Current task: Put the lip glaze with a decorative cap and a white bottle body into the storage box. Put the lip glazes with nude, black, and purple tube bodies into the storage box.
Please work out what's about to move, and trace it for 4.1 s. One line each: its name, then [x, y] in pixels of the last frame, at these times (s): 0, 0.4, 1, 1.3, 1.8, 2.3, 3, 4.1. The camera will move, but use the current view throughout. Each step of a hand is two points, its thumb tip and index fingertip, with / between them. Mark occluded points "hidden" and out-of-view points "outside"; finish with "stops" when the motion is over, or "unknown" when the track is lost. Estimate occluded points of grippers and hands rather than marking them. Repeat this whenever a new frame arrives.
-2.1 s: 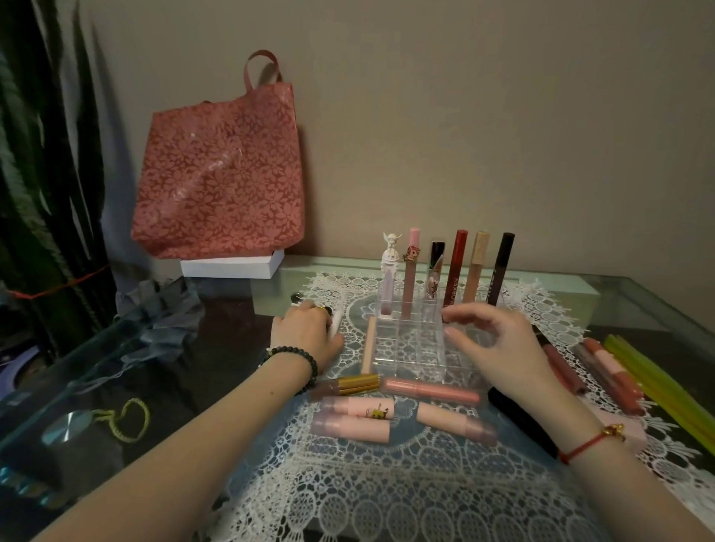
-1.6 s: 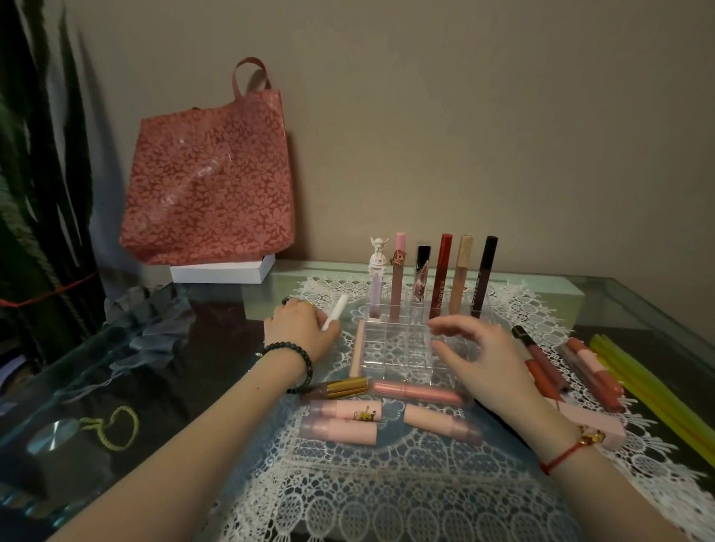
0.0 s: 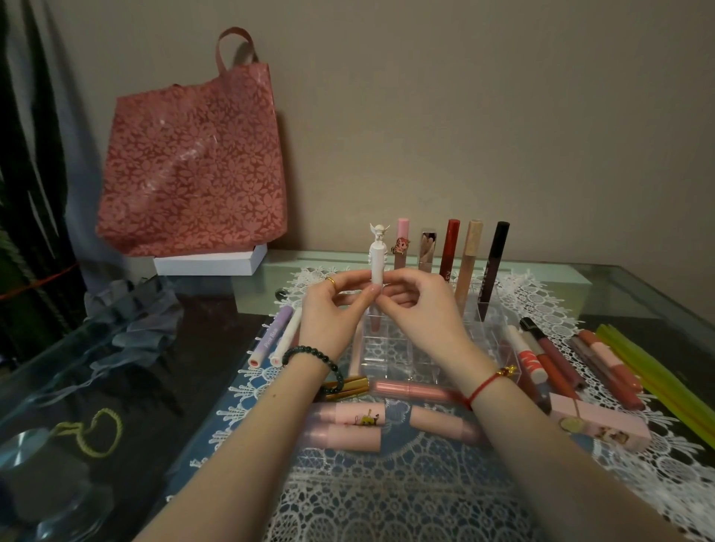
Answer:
slim nude lip glaze tube: [356, 353] [356, 353] [356, 353] [356, 353] [356, 353] [362, 341] [355, 341] [378, 260]
left hand: [379, 286]/[379, 268] [377, 288]/[377, 268] [368, 276]/[364, 259] [358, 300]/[357, 281] [360, 348]/[364, 333] [365, 348]/[360, 343] [362, 353]/[361, 334] [354, 306]/[347, 279]
right hand: [370, 291]/[370, 273] [370, 292]/[371, 268] [402, 274]/[401, 247] [442, 309]/[440, 280] [446, 341]/[437, 318] [445, 342]/[433, 320] [447, 339]/[432, 319] [387, 273]/[396, 240]

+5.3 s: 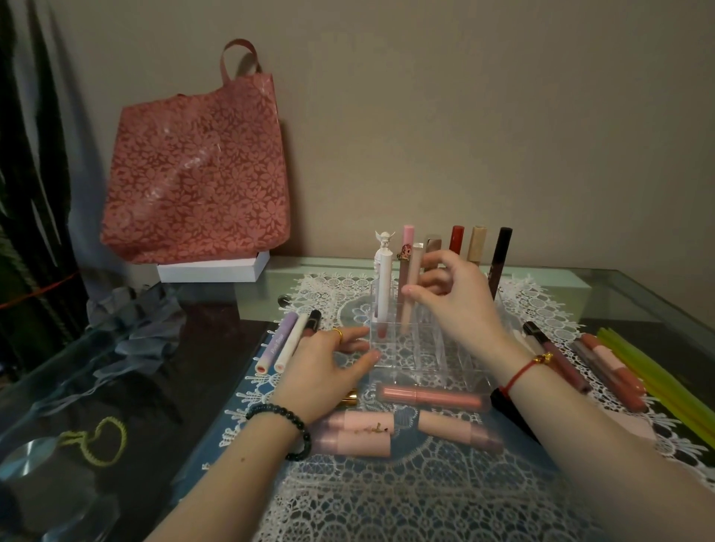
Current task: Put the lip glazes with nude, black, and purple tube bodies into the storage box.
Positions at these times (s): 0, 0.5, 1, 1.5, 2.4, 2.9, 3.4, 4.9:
rose lip glaze with black cap: [556, 356] [556, 356] [556, 356] [556, 356] [552, 342] [561, 336] [554, 256] [433, 294]
right hand: [399, 285]/[411, 260] [396, 294]/[405, 267] [415, 293]/[423, 270] [561, 281]/[572, 262] [548, 340]/[549, 324] [559, 333]/[565, 312] [534, 269]/[539, 239] [424, 304]/[436, 269]

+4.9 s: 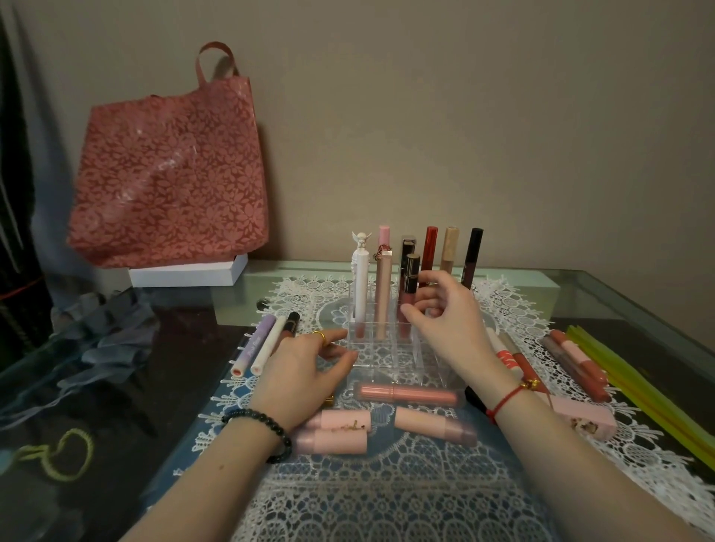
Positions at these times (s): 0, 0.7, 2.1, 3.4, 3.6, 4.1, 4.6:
red-brown lip glaze with black cap: [289, 325] [289, 325] [367, 280] [439, 277] [431, 284] [426, 293] [428, 294]
left hand: [358, 348]/[350, 320] [283, 311]/[276, 298] [367, 238]/[368, 221] [380, 353]/[343, 285] [382, 367]/[350, 292] [381, 372]/[348, 302] [382, 372]/[349, 302]
right hand: [400, 303]/[411, 269] [437, 310]/[442, 275] [439, 331]/[436, 291] [435, 273]/[442, 253] [426, 280]/[433, 262] [421, 291]/[429, 273] [423, 291]/[430, 269]

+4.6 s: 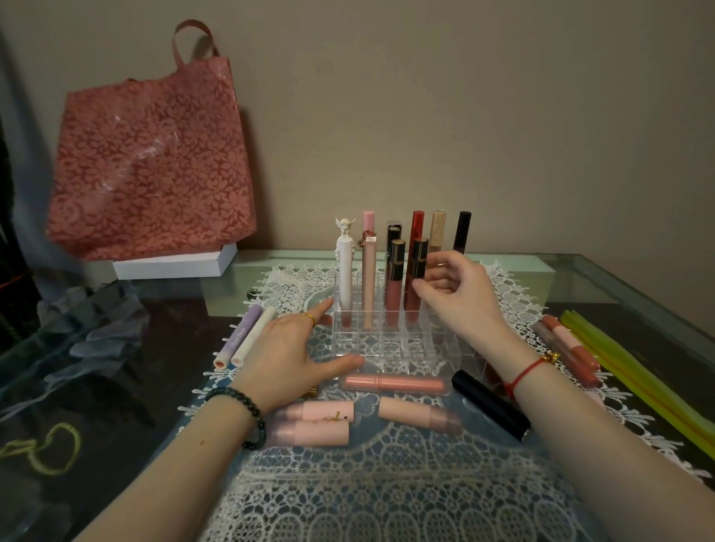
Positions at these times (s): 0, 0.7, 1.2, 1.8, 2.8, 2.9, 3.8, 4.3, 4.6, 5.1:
purple lip glaze tube: [238, 336] [238, 336] [238, 336] [237, 334] [353, 241] [395, 236] [450, 266] [444, 276] stops
left hand: [365, 361]/[335, 291] [359, 343]/[335, 281] [250, 309]/[236, 293] [227, 363]/[226, 332] [348, 301]/[353, 249] [384, 292]/[392, 245] [443, 298]/[443, 254] [440, 308]/[437, 263] stops
right hand: [411, 277]/[417, 255] [411, 279]/[419, 255] [344, 263]/[338, 232] [238, 309]/[247, 292] [358, 223]/[365, 188] [394, 219]/[401, 183] [440, 259]/[446, 227] [438, 274]/[441, 240] [435, 277]/[440, 242] [440, 278]/[446, 244]

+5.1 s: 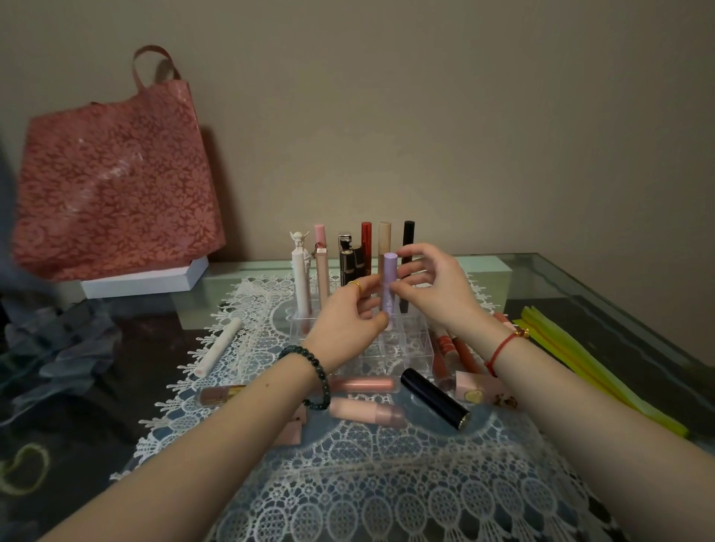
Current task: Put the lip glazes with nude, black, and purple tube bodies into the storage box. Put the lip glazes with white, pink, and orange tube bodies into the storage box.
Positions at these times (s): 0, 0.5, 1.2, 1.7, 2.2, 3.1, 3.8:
cream white lip glaze tube: [218, 348] [218, 348] [221, 339] [218, 339] [277, 286] [305, 304] [303, 316]
left hand: [387, 313]/[382, 269] [338, 309]/[347, 271] [212, 349]/[208, 322] [200, 348]/[204, 332] [257, 318]/[258, 291] [300, 320]/[301, 304] [302, 327]/[299, 308]
right hand: [389, 284]/[393, 251] [374, 262]/[377, 232] [230, 343]/[219, 313] [224, 351]/[215, 320] [264, 297]/[269, 277] [294, 304]/[298, 282] [293, 316]/[296, 291]

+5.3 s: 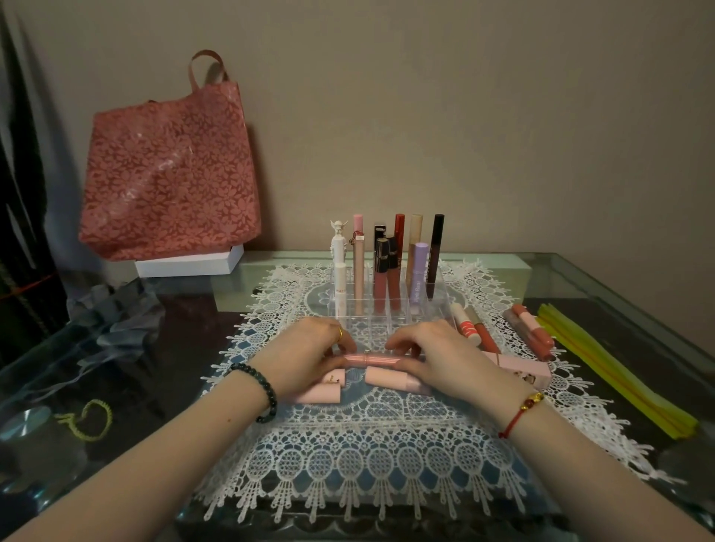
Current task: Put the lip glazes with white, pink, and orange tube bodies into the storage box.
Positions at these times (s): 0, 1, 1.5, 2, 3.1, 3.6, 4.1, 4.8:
translucent pink lip glaze tube: [373, 361] [445, 250] [447, 250] [442, 262] [437, 266] [436, 274] stops
left hand: [358, 358]/[361, 349] [438, 269]/[440, 254] [439, 271]/[439, 250] [435, 283]/[442, 256] [430, 288]/[435, 259] [421, 286]/[429, 254] [334, 302]/[351, 281] [320, 339]/[331, 319]
right hand: [387, 357]/[377, 339] [442, 271]/[449, 241] [437, 262]/[448, 247] [428, 278]/[442, 258] [425, 285]/[435, 268] [454, 266]/[466, 249] [464, 331]/[464, 314] [454, 348]/[457, 334]

